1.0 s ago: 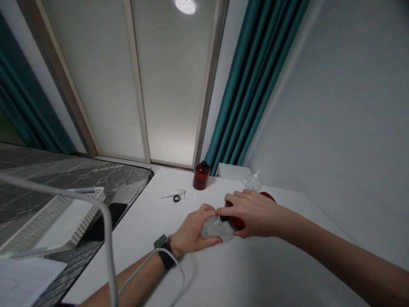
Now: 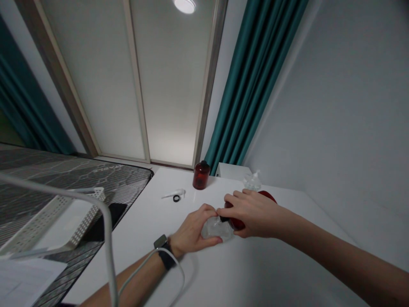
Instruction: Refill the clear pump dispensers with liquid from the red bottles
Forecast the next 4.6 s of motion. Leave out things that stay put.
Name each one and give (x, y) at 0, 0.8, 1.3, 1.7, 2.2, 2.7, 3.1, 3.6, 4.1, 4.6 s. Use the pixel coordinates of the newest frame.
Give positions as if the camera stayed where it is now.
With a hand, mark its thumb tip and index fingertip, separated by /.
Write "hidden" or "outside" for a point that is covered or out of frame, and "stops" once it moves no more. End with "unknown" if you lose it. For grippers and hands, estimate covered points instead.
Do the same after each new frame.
red bottle with white label: (246, 212) (246, 211) (247, 209) (247, 207) (246, 207) (237, 202) (231, 208) (231, 202) (230, 199) (230, 198)
clear square dispenser bottle: (217, 229) (217, 229) (217, 228) (216, 227) (216, 226) (213, 221) (210, 216) (212, 212) stops
left hand: (221, 240)/(220, 218) (221, 239)/(221, 217) (220, 238)/(220, 216) (220, 237)/(220, 216) (219, 236)/(219, 215) (213, 232)/(212, 208) (207, 225)/(209, 204) (206, 218)/(207, 197) (201, 219)/(203, 199) (206, 218)/(204, 195)
right hand: (233, 225)/(220, 215) (232, 225)/(220, 213) (231, 222)/(221, 212) (230, 220)/(221, 211) (229, 220)/(218, 210) (228, 212)/(226, 190) (230, 205)/(236, 191) (233, 202)/(239, 186) (231, 202)/(239, 185) (229, 203)/(240, 184)

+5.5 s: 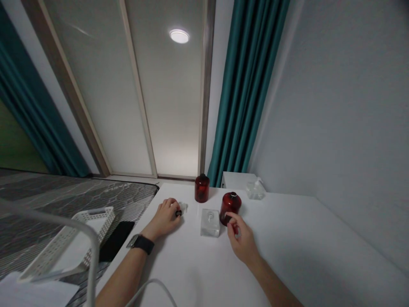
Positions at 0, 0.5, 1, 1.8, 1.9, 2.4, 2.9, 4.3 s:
black bottle cap: (178, 213) (180, 213) (180, 212) (217, 225) (220, 222) (239, 210) (237, 190) (235, 194)
left hand: (178, 215)/(180, 211) (175, 216)/(181, 208) (179, 216)/(183, 213) (210, 228)/(217, 222) (211, 228)/(217, 218) (221, 210)/(224, 198) (231, 201)/(229, 193) (227, 205)/(235, 192)
right hand: (230, 224)/(225, 215) (231, 222)/(227, 213) (229, 223)/(224, 217) (217, 229)/(218, 225) (220, 225)/(223, 223) (239, 214)/(238, 208) (238, 192)/(236, 188) (239, 197)/(233, 192)

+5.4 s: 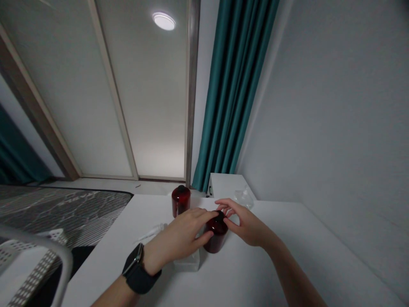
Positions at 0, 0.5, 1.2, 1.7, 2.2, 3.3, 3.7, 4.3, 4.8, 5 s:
red bottle with white label: (215, 234) (215, 234) (215, 235) (214, 235) (214, 234) (212, 234) (209, 228) (203, 219) (197, 213) (197, 214)
black bottle cap: (219, 217) (220, 215) (219, 216) (219, 217) (219, 217) (217, 218) (212, 213) (206, 204) (200, 200) (201, 200)
right hand: (224, 220)/(213, 205) (217, 220)/(210, 208) (225, 219)/(214, 202) (222, 222)/(211, 202) (220, 222)/(211, 202) (218, 221)/(211, 204) (214, 215)/(205, 210) (203, 205)/(207, 203) (197, 198)/(194, 198) (198, 204)/(192, 197)

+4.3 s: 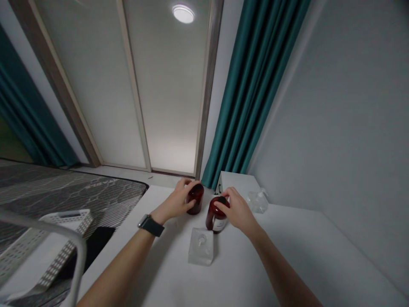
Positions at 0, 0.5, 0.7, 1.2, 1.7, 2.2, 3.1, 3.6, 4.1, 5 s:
red bottle with white label: (217, 215) (212, 209) (212, 210) (207, 206) (183, 194) (172, 188) (169, 187) stops
red bottle with white label: (195, 200) (194, 200) (195, 199) (186, 196) (167, 191) (155, 187) (152, 186) stops
black bottle cap: (222, 201) (216, 197) (217, 197) (209, 194) (183, 182) (172, 175) (168, 174) stops
white pump head with tube: (170, 222) (170, 222) (170, 222) (170, 222) (170, 222) (170, 222) (170, 222) (170, 222) (170, 222) (187, 219)
left hand: (193, 201)/(201, 183) (199, 198)/(201, 185) (194, 198)/(199, 182) (190, 183)/(193, 180) (167, 180)/(173, 178) (153, 175)/(160, 174) (149, 175)/(155, 173) (148, 174)/(150, 163) (158, 205)/(161, 206) (186, 223)/(185, 220)
right hand: (217, 201)/(222, 200) (212, 195)/(208, 194) (213, 200)/(207, 193) (205, 203)/(203, 191) (181, 192)/(179, 182) (169, 186)/(169, 176) (166, 186)/(166, 174) (164, 191)/(173, 163) (173, 196)/(184, 170) (199, 212)/(194, 207)

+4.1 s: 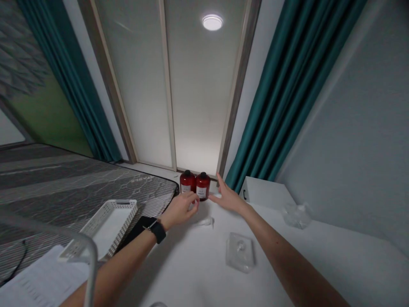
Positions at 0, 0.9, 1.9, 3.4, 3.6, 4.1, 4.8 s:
clear square dispenser bottle: (240, 252) (240, 252) (239, 251) (250, 271) stops
white pump head with tube: (205, 223) (223, 221) (265, 239) (254, 257) (252, 257) (254, 259) (251, 256)
left hand: (197, 205)/(198, 205) (223, 226)/(222, 222) (230, 258)/(229, 225) (244, 281)/(243, 245) stops
right hand: (209, 197)/(217, 174) (237, 217)/(231, 211) (276, 246)/(271, 232) (262, 265)/(252, 248) (259, 265)/(249, 249) (256, 265)/(250, 246) (251, 275)/(254, 233)

